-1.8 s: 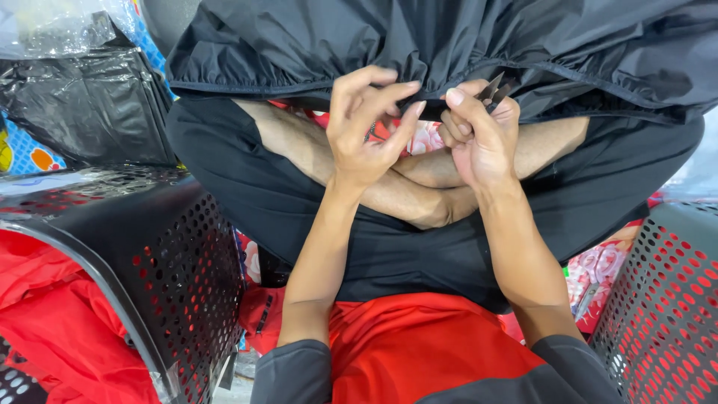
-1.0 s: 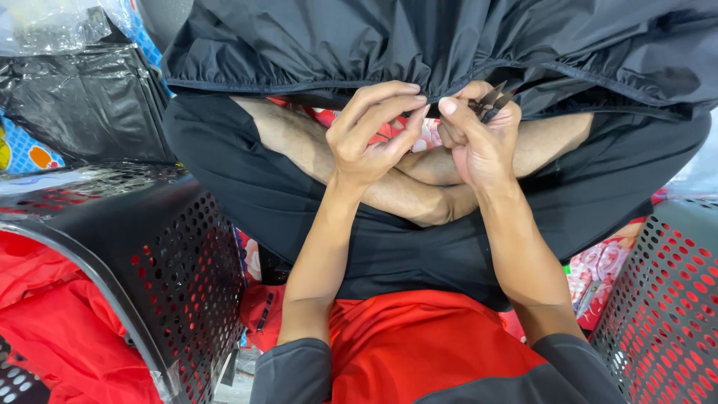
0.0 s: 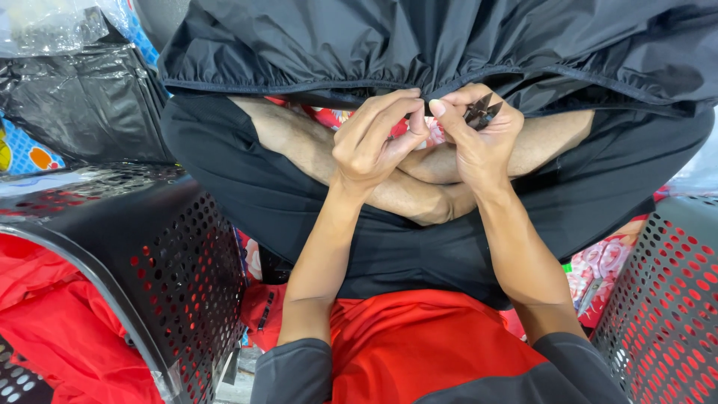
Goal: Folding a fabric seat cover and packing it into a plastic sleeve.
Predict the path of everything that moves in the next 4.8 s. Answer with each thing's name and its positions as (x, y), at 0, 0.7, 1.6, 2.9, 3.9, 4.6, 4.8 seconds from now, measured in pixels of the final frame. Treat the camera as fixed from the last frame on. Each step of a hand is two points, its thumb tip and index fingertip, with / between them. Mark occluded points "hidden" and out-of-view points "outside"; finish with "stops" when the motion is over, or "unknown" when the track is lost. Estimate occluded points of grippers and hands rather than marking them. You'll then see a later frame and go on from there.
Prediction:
small black thread snips: (480, 114) (485, 105) (462, 120) (459, 123) (473, 133) (477, 141) (473, 141)
left hand: (419, 101)/(417, 103) (423, 99)/(416, 95) (421, 96)/(426, 88) (417, 97)/(422, 96) (413, 110)/(415, 80) (382, 86)/(394, 93) (382, 86)/(393, 95)
right hand: (436, 105)/(445, 100) (447, 100)/(450, 95) (437, 118)/(453, 92) (433, 115)/(454, 100) (448, 99)/(455, 78) (461, 99)/(458, 93) (460, 100)/(458, 94)

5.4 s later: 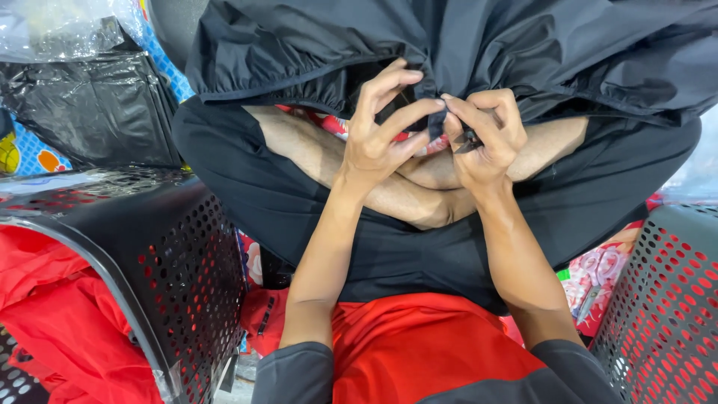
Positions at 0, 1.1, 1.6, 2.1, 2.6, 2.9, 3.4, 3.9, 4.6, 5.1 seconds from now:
black fabric seat cover: (447, 50) (451, 55) (453, 55) (473, 57) (458, 41) (450, 38) (448, 32) (406, 60) (366, 65) (364, 62)
small black thread snips: (470, 140) hidden (486, 134) (539, 141) (666, 207) (643, 227) (607, 260) hidden hidden hidden
left hand: (431, 128)/(440, 106) (404, 95)/(421, 126) (378, 125)/(408, 105) (349, 140)/(368, 116) (412, 98)/(426, 89) (404, 100)/(412, 100) (395, 97)/(397, 107) (385, 134)/(365, 132) (343, 79)/(340, 106) (338, 70)/(333, 99)
right hand: (441, 113)/(448, 97) (452, 114)/(444, 122) (465, 101)/(467, 89) (517, 94)/(525, 90) (659, 184)/(677, 176) (578, 219)/(586, 216) (494, 78)/(508, 81) (606, 107)/(577, 130) (588, 55)/(570, 62) (577, 52)/(568, 61)

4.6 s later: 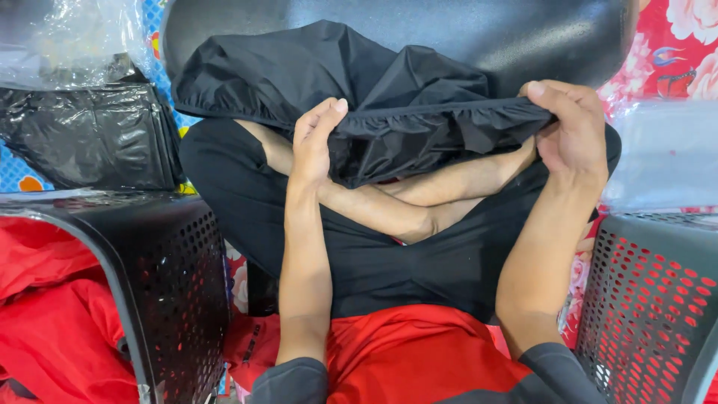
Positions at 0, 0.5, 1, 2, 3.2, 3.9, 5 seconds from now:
black fabric seat cover: (359, 95) (358, 92) (379, 89) (396, 64) (399, 67) (398, 65) (380, 76)
left hand: (339, 107)/(336, 129) (336, 98)/(331, 122) (329, 125)/(333, 139) (388, 112)/(401, 131) (327, 107)/(343, 116) (399, 109)/(418, 98) (361, 112)/(356, 128)
right hand: (541, 90)/(527, 97) (532, 88)/(526, 95) (555, 116)/(558, 102) (589, 130)/(554, 157) (577, 114)/(580, 102) (534, 110)/(542, 95) (557, 119)/(544, 120)

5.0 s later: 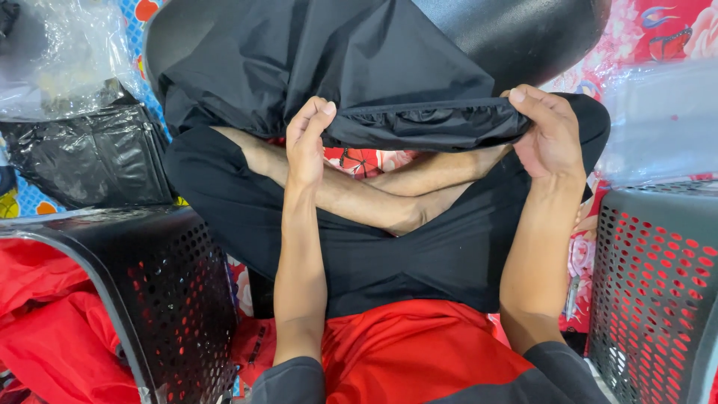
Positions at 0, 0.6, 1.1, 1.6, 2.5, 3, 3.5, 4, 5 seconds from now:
black fabric seat cover: (342, 73) (333, 75) (422, 72) (407, 75) (394, 82) (398, 80) (399, 81) (400, 81) (399, 93)
left hand: (329, 110)/(326, 126) (334, 120)/(346, 121) (270, 142)/(268, 142) (305, 120)/(277, 101) (345, 133)/(336, 135) (345, 131)/(331, 135) (344, 132)/(339, 129) (362, 138)/(366, 129) (303, 102)/(305, 126)
right hand: (521, 96)/(509, 99) (521, 99)/(510, 92) (660, 54)/(700, 72) (514, 87)/(558, 81) (529, 123)/(530, 127) (534, 122)/(539, 124) (523, 122)/(531, 128) (528, 125)/(535, 116) (536, 113)/(534, 137)

